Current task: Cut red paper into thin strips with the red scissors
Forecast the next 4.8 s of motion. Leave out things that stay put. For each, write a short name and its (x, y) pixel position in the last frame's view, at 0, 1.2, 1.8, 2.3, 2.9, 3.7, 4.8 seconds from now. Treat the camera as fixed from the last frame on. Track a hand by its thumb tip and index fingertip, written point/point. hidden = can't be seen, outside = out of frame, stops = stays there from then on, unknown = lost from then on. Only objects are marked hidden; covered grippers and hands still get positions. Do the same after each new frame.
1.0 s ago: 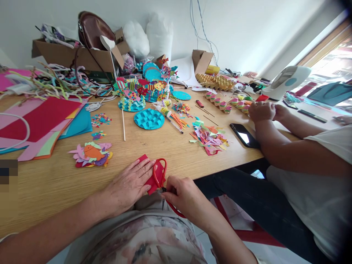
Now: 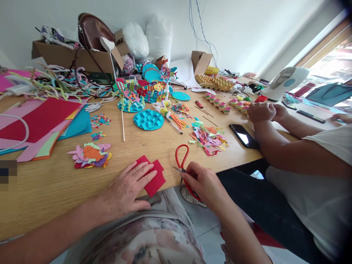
small folded red paper: (155, 178) (153, 157) (153, 157) (150, 159) (151, 165) (154, 156) (160, 159)
red-handled scissors: (183, 172) (182, 152) stops
left hand: (148, 201)/(157, 173) (148, 156)/(154, 154) (149, 152)/(148, 160) (148, 152)/(149, 159) (148, 155)/(147, 163) (147, 152)/(143, 154) (151, 154)/(146, 157)
right hand: (182, 174)/(186, 178) (160, 156)/(159, 161) (162, 149)/(164, 153) (159, 147)/(161, 150) (158, 155)/(163, 161) (178, 148)/(179, 147) (172, 160)/(173, 161)

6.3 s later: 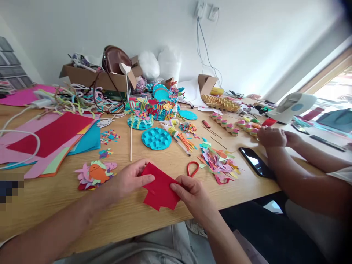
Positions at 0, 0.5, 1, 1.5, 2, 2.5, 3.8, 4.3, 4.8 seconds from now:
small folded red paper: (161, 188) (156, 186) (154, 185) (152, 188) (156, 177) (152, 175) (143, 167) (139, 165) (132, 161)
red-handled scissors: (191, 174) (191, 174) (191, 174) (191, 174) (191, 174) (191, 174) (191, 174) (193, 184) (187, 248)
left hand: (156, 176)/(157, 172) (150, 167)/(154, 170) (148, 171)/(149, 165) (144, 173)/(145, 160) (140, 169)/(147, 162) (152, 173)/(154, 167) (154, 179)/(148, 179) (148, 175)/(143, 169) (142, 171)/(134, 165)
right hand: (171, 184)/(174, 195) (167, 184)/(170, 196) (167, 185)/(170, 197) (166, 188)/(167, 202) (169, 180)/(171, 193) (165, 179)/(165, 192) (175, 181)/(172, 183) (196, 172)/(193, 178) (194, 251)/(191, 257)

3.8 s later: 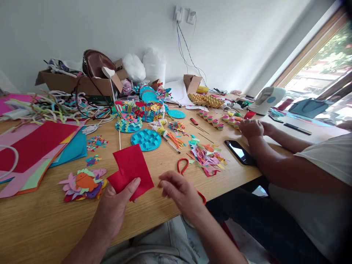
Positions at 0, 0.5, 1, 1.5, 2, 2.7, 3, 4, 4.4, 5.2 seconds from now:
small folded red paper: (131, 169) (126, 168) (119, 165) (124, 168) (147, 176) (144, 175) (137, 169) (134, 166) stops
red-handled scissors: (182, 171) (183, 180) (176, 241) (167, 251) (171, 181) (166, 175) (168, 177) (161, 199) stops
left hand: (142, 180)/(137, 181) (136, 176)/(131, 172) (130, 173)/(122, 168) (135, 176)/(129, 166) (155, 185)/(154, 180) (150, 182)/(150, 178) (145, 178)/(143, 180) (144, 174)/(144, 173) stops
right hand: (164, 179)/(162, 182) (185, 168)/(183, 175) (183, 242)/(182, 249) outside/(166, 255) (153, 190)/(167, 180) (152, 185)/(163, 177) (158, 179)/(166, 181) (154, 201)/(161, 214) stops

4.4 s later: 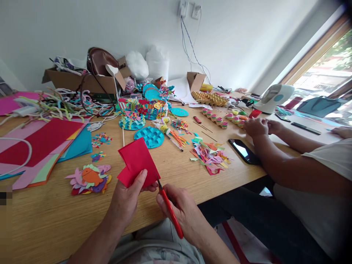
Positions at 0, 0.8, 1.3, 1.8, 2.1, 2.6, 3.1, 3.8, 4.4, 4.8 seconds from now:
small folded red paper: (138, 163) (139, 164) (139, 165) (139, 166) (140, 167) (143, 169) (144, 170) (142, 173) (145, 177) (145, 178)
left hand: (148, 171)/(148, 171) (149, 172)/(148, 171) (148, 173)/(150, 173) (146, 174)/(146, 178) (146, 175)/(146, 178) (149, 177)/(148, 178) (150, 178)/(150, 180) (151, 179)/(146, 189) (154, 183)/(150, 194) (154, 184)/(148, 195)

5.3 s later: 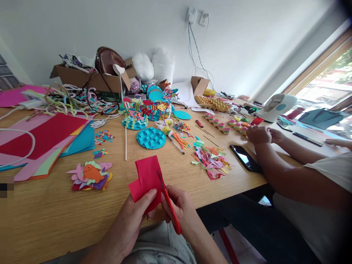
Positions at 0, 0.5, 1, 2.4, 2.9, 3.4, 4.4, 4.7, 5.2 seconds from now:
small folded red paper: (147, 180) (148, 183) (148, 184) hidden (160, 185) (160, 186) (149, 177) (155, 176) (151, 189)
red-handled scissors: (167, 194) (166, 195) (165, 196) (174, 157) (187, 171) (183, 173) (169, 164) (175, 163) (168, 176)
left hand: (157, 189)/(153, 199) (158, 190)/(154, 194) (157, 191)/(150, 209) unknown
right hand: (159, 193)/(162, 207) (159, 194)/(162, 209) (158, 193)/(161, 208) (162, 154)/(170, 160) (174, 173)/(176, 176) (181, 174)/(176, 178) (155, 174)/(163, 171) (161, 172)/(170, 170) (158, 185)/(167, 183)

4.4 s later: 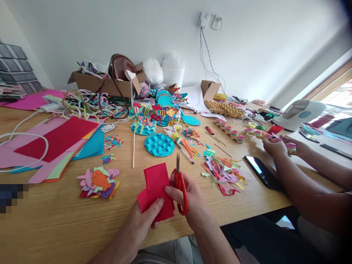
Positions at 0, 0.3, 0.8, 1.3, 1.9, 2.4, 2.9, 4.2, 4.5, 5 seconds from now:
small folded red paper: (157, 191) (164, 191) (159, 204) (158, 206) (159, 208) (156, 211) (154, 210) (151, 217) (153, 220) (157, 227)
red-handled scissors: (179, 178) (186, 178) (177, 190) (176, 191) (176, 192) (175, 193) (182, 207) (175, 219) stops
left hand: (164, 198)/(162, 203) (150, 192)/(156, 183) (156, 188)/(156, 183) (159, 194)/(162, 194) (158, 194)/(158, 192) (157, 198)/(158, 199) (155, 192)/(158, 191) (152, 194)/(156, 191) (155, 197)/(157, 197) (159, 203)/(164, 203)
right hand: (164, 188)/(173, 185) (170, 187)/(179, 185) (167, 200)/(177, 198) (167, 203)/(175, 200) (165, 204)/(174, 200) (164, 202)/(172, 200) (176, 211)/(185, 222) (170, 224)/(182, 244) (169, 221)/(178, 243) (169, 219)/(178, 239)

